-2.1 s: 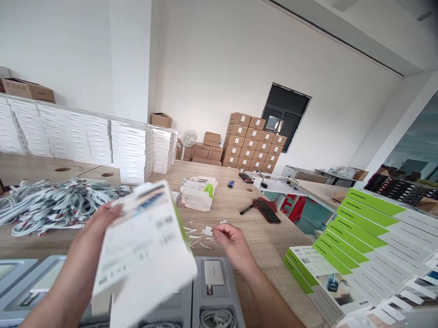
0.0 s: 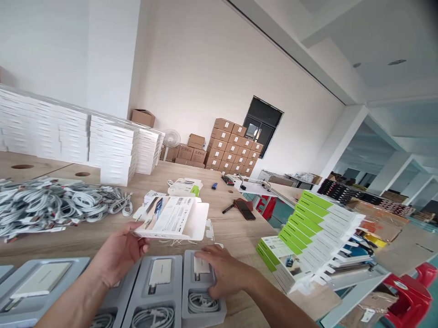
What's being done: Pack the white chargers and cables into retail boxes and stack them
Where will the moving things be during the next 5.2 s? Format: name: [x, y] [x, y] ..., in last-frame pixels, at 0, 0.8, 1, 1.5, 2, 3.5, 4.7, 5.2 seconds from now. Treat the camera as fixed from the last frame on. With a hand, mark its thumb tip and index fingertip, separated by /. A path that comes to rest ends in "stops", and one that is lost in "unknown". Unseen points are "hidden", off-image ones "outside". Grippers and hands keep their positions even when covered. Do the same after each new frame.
white and green retail box: [170, 218] [187, 225] [179, 218] [199, 254] [185, 264] [181, 276] [178, 268] [180, 239]
plastic tray with charger and cable: [203, 286] [217, 213] hidden hidden hidden hidden hidden hidden
left hand: [147, 227]/[147, 224] [175, 243]/[171, 222] [173, 238]/[167, 219] [173, 228]/[170, 219] [177, 235]/[174, 227] [179, 248]/[180, 232] [172, 231]/[170, 228] [170, 230]/[157, 223]
right hand: [213, 303]/[194, 257] [219, 218]/[230, 202] [212, 210]/[211, 198] [209, 226]/[210, 210] [204, 229]/[197, 237] [190, 253]/[193, 256] [200, 238]/[193, 229] [173, 292]/[193, 226]

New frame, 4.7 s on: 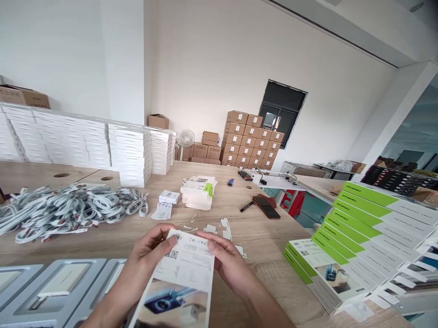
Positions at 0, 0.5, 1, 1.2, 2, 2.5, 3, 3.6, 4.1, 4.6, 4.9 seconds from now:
white and green retail box: [179, 282] [184, 244] [317, 254] [313, 251] [306, 257] [314, 258] [309, 256] [317, 257] [323, 259] stops
white and green retail box: hidden hidden hidden hidden hidden hidden [196, 185] [196, 185] [198, 186] [145, 248] [186, 253]
left hand: [176, 235]/[176, 231] [174, 234]/[162, 226] unknown
right hand: [210, 242]/[202, 231] [181, 303]/[201, 229] [322, 269]/[320, 246] [320, 272]/[320, 249] [320, 276]/[320, 252] [321, 277]/[321, 252] [321, 275]/[320, 253] [276, 248]/[279, 228] [197, 198]/[195, 195] [167, 300]/[153, 277] [209, 226]/[202, 220]

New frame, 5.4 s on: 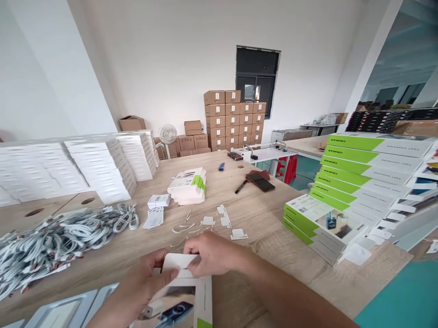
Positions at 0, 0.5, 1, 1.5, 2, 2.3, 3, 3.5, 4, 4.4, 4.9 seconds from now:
white and green retail box: [177, 303] [181, 307] [178, 312] [172, 320] [155, 324] stops
small white hang tab: [208, 220] [208, 220] [208, 220] [208, 226] [199, 229] [180, 258] [174, 258] [174, 257] [168, 250] [168, 247] [172, 239]
thin white backing strip: hidden hidden hidden hidden hidden hidden hidden [179, 246] [200, 225] hidden hidden
left hand: [184, 265]/[181, 269] [185, 285]/[179, 288] [181, 270]/[186, 255] [184, 272]/[187, 277] [178, 258]/[183, 275] [178, 257]/[176, 282] [174, 255]/[180, 277] [174, 256]/[182, 266] [167, 249]/[174, 269] [167, 249]/[175, 265] [173, 250]/[177, 267]
right hand: [193, 271]/[187, 265] [196, 286]/[190, 286] [211, 222]/[208, 221] [211, 227]/[210, 224] [198, 221]/[194, 222] [181, 251]/[178, 245] [181, 249]/[177, 250] [181, 250]/[180, 251] [206, 222]/[205, 223] [186, 235]/[183, 234] [178, 243]/[178, 241]

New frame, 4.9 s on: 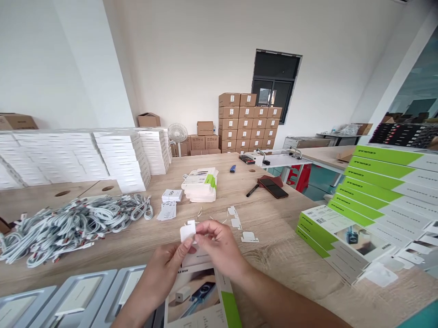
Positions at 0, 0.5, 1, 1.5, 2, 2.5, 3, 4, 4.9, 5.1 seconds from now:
white and green retail box: [200, 293] [175, 292] [150, 301] [147, 303] [161, 294] [169, 294] [168, 295] [191, 265] [195, 252] [189, 260]
small white hang tab: [188, 231] [188, 238] [185, 242] [182, 243] [188, 244] [190, 245] hidden hidden hidden hidden
left hand: [191, 242]/[193, 259] [182, 246]/[187, 236] [177, 247]/[183, 238] [175, 247]/[183, 241] [185, 249]/[185, 240] [188, 249]/[189, 245] [187, 247]/[189, 253] [171, 255]/[199, 255] [177, 233]/[161, 208] [169, 231]/[163, 216]
right hand: [196, 236]/[196, 234] [205, 238]/[193, 242] [203, 243]/[189, 248] [199, 247]/[185, 251] [200, 246]/[197, 220] [201, 245]/[198, 227] [199, 243]/[200, 233] [204, 231]/[210, 232] [206, 230]/[207, 199] [203, 238]/[199, 209]

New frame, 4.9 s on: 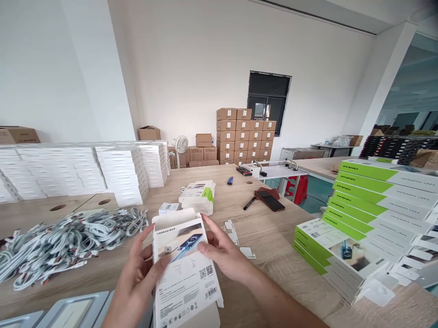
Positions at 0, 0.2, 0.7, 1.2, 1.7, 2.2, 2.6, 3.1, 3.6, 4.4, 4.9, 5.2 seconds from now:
white and green retail box: [185, 269] [180, 276] [180, 291] [178, 292] [182, 296] [188, 294] [180, 287] [186, 298] [190, 296] [124, 270] [90, 257] [109, 248]
small white hang tab: hidden hidden hidden hidden hidden [201, 248] [191, 239] [197, 255] [199, 253] hidden hidden hidden
left hand: [171, 250]/[157, 224] [164, 248]/[159, 232] [170, 260]/[177, 244] [167, 260]/[176, 252] [174, 262]/[182, 248] [178, 261]/[178, 245] [169, 254]/[170, 238] [174, 265]/[176, 248] [176, 267]/[179, 251] unknown
right hand: [200, 246]/[202, 214] [197, 255]/[194, 224] [200, 244]/[199, 240] [198, 248]/[196, 243] [201, 243]/[199, 241] [197, 257]/[204, 256] [201, 244]/[196, 249] [194, 260]/[193, 262] [199, 244]/[198, 259] [214, 221]/[212, 222] [160, 237]/[163, 236] [159, 227]/[160, 230]

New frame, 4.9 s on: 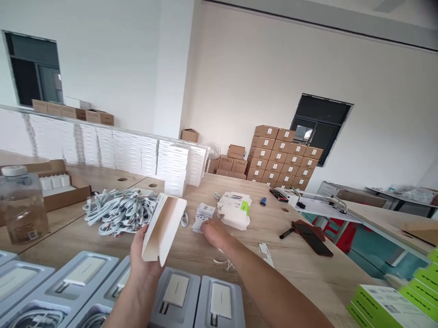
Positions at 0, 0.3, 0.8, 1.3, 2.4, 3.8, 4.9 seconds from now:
white and green retail box: [164, 228] [174, 226] [205, 233] [218, 242] [227, 235] [250, 287] [246, 296]
plastic tray with charger and cable: [220, 305] [220, 305] [220, 305] [220, 305] [274, 240] hidden hidden
small white hang tab: hidden hidden [178, 212] [194, 226] [199, 232] hidden hidden
small white paper leaflet: [201, 224] [202, 224] [262, 252] [245, 242] hidden hidden hidden
left hand: [155, 224]/[155, 225] [158, 223]/[157, 221] [185, 226]/[181, 225] [199, 237]/[200, 232] [216, 247]/[213, 234] [240, 257]/[225, 234] [246, 266]/[244, 257]
right hand: [199, 232]/[201, 232] [204, 222]/[203, 225] [271, 248]/[270, 247] [261, 254]/[253, 240] [287, 248]/[288, 229] [273, 259]/[266, 230] [263, 255]/[259, 261]

